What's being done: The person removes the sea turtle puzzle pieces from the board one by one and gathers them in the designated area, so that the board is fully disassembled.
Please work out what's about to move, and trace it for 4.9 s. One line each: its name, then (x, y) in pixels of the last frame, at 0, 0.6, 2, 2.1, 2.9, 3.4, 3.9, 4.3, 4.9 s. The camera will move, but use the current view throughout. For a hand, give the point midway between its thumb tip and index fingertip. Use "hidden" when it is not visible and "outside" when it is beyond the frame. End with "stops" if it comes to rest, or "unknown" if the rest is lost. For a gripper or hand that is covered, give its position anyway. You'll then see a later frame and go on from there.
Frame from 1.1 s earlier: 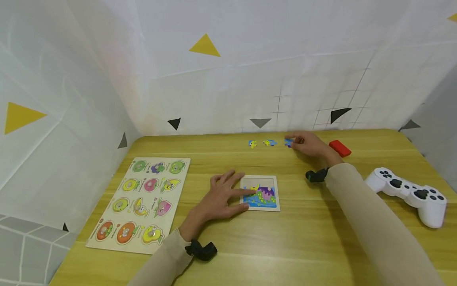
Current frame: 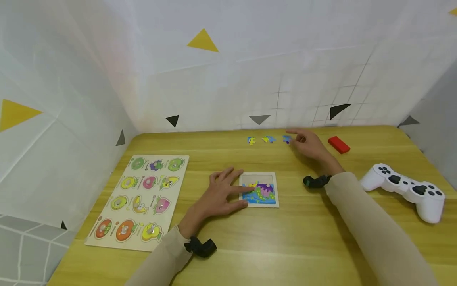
right hand: (293, 137) (273, 159) (257, 188) (257, 188) (258, 190) (258, 190) (255, 191) stops

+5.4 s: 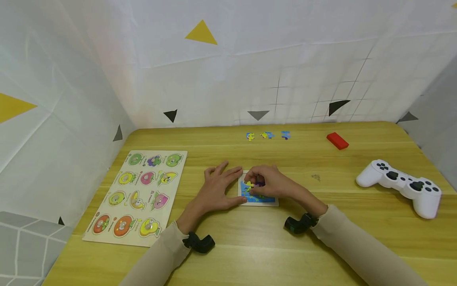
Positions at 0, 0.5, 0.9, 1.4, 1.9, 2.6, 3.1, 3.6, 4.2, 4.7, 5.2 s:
blue and yellow puzzle piece: (248, 186) (248, 185) (248, 186) (247, 185) (248, 182) (257, 166) (259, 160) (259, 156) (255, 151) (251, 149) (251, 148)
right hand: (252, 188) (252, 187) (252, 189) (252, 187) (252, 182) (263, 168) (265, 161) (265, 156) (261, 152) (258, 149) (257, 149)

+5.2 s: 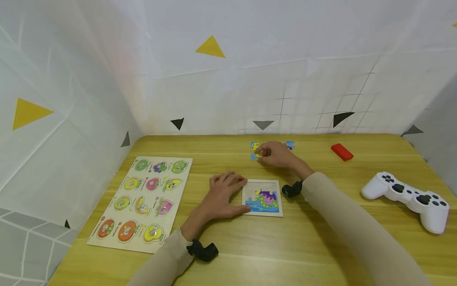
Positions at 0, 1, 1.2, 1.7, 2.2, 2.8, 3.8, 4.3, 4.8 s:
right hand: (262, 157) (267, 156) (270, 157) (275, 164) (275, 172) (270, 182) (264, 196) stops

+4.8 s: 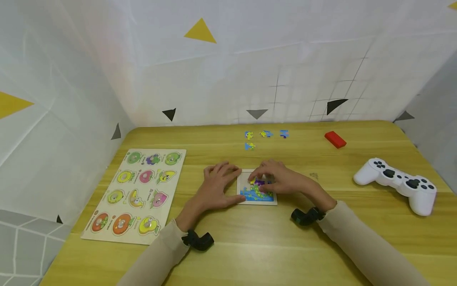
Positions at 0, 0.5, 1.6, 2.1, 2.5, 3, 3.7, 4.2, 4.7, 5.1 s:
green, yellow and purple puzzle piece: (257, 185) (257, 185) (258, 185) (258, 185) (258, 182) (263, 172) (268, 155) (268, 150) (266, 148) (266, 146)
right hand: (259, 186) (258, 185) (258, 187) (258, 186) (260, 183) (266, 173) (273, 155) (273, 150) (271, 148) (270, 146)

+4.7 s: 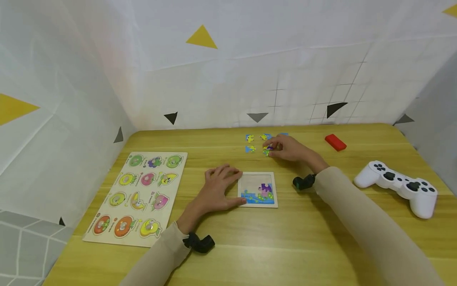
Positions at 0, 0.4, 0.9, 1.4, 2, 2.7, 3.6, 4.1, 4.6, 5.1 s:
right hand: (272, 150) (271, 148) (269, 148) (269, 147) (270, 146) (273, 152) (269, 178) (268, 190) stops

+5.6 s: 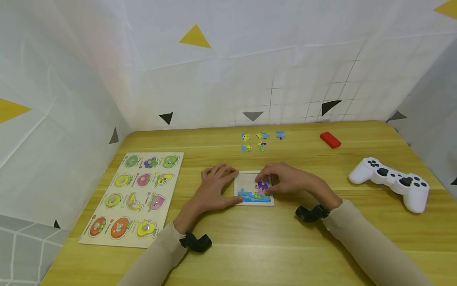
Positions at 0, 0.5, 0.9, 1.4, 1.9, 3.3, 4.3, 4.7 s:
purple and pink puzzle piece: (262, 187) (262, 182) (268, 171) (273, 163) (276, 158) (280, 146) stops
right hand: (265, 189) (266, 184) (272, 174) (277, 166) (280, 160) (283, 149) stops

